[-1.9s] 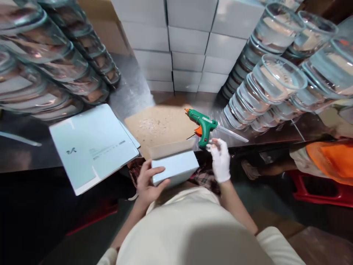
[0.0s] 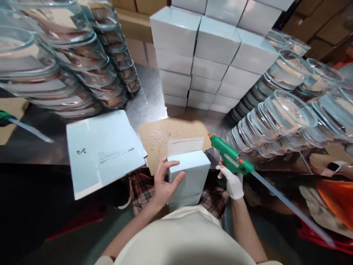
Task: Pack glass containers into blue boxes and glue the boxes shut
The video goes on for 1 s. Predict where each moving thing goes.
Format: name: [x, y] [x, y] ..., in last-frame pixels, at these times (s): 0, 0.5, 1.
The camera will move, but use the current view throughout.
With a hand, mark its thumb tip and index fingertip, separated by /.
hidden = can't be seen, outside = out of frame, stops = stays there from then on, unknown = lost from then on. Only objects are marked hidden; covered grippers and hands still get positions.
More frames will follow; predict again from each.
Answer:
light blue cardboard box: [189, 175] [189, 176] [187, 186]
green hot glue gun: [231, 158] [214, 141] [214, 141]
right hand: [218, 162]/[217, 162] [208, 151]/[207, 148] [201, 182]/[196, 173]

